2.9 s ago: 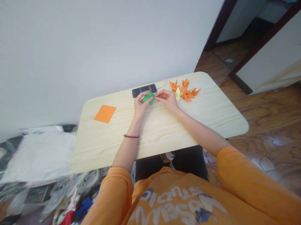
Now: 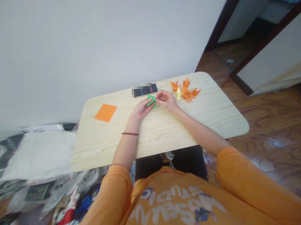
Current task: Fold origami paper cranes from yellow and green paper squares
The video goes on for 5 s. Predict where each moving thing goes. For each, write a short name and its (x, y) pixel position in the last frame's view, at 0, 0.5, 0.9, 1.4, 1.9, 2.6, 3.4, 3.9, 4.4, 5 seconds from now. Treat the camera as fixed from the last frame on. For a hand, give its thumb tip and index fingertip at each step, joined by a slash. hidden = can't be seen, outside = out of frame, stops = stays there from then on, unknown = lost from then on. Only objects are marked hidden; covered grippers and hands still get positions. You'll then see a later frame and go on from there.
left hand: (151, 99)/(152, 98) (152, 95)/(150, 94) (156, 98)/(153, 97) (155, 97)/(153, 96) (154, 97)/(147, 94) (157, 98)/(150, 96) (156, 97)/(150, 94) (154, 96)/(148, 94) (153, 96)/(150, 93) (149, 95)/(146, 93)
right hand: (154, 101)/(157, 99) (154, 98)/(158, 96) (155, 97)/(158, 96) (155, 97)/(158, 97) (157, 94)/(158, 95) stops

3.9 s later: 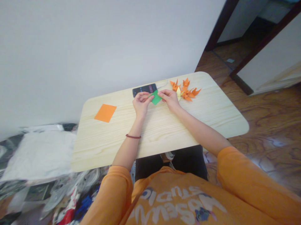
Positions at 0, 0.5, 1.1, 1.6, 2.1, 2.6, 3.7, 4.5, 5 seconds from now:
left hand: (154, 96)/(148, 94) (153, 96)/(150, 93) (149, 95)/(146, 93) (156, 99)/(151, 96) (151, 98)/(148, 94) (152, 96)/(149, 93) (156, 101)/(155, 96) (151, 99)/(151, 97) (155, 101)/(154, 95)
right hand: (157, 92)/(158, 95) (157, 92)/(158, 94) (157, 94)/(158, 96) (155, 97)/(158, 100) (156, 94)/(160, 97) (159, 94)/(161, 92) (157, 96)/(158, 95) (154, 99)/(155, 97) (159, 96)/(157, 94)

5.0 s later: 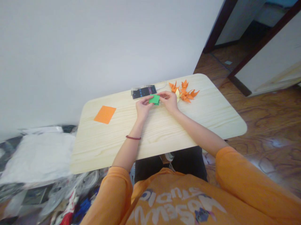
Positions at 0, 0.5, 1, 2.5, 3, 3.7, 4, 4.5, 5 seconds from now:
left hand: (155, 103)/(153, 97) (158, 101)/(157, 96) (151, 96)/(153, 101) (153, 98)/(153, 97) (153, 97)/(151, 100) (154, 98)/(150, 98) (154, 99)/(151, 98) (156, 102)/(152, 98) (159, 104)/(152, 98)

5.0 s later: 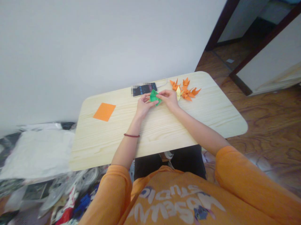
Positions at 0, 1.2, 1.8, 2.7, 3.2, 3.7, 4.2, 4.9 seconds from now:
left hand: (159, 102)/(153, 96) (159, 103)/(153, 96) (160, 103)/(154, 95) (160, 104)/(153, 95) (160, 104)/(154, 96) (158, 102)/(151, 95) (154, 100)/(147, 94) (153, 100)/(147, 95)

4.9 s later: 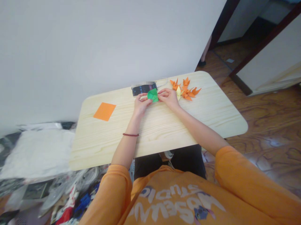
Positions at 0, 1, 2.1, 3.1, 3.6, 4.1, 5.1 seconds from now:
folded green origami paper: (153, 96) (155, 94) (155, 98) (154, 104) stops
left hand: (153, 100)/(147, 95) (153, 102)/(150, 94) (157, 102)/(154, 91) (157, 104)/(153, 96) (159, 103)/(154, 98) (160, 104)/(154, 99) (159, 101)/(156, 104)
right hand: (155, 96)/(158, 95) (158, 94)/(164, 91) (155, 95)/(158, 97) stops

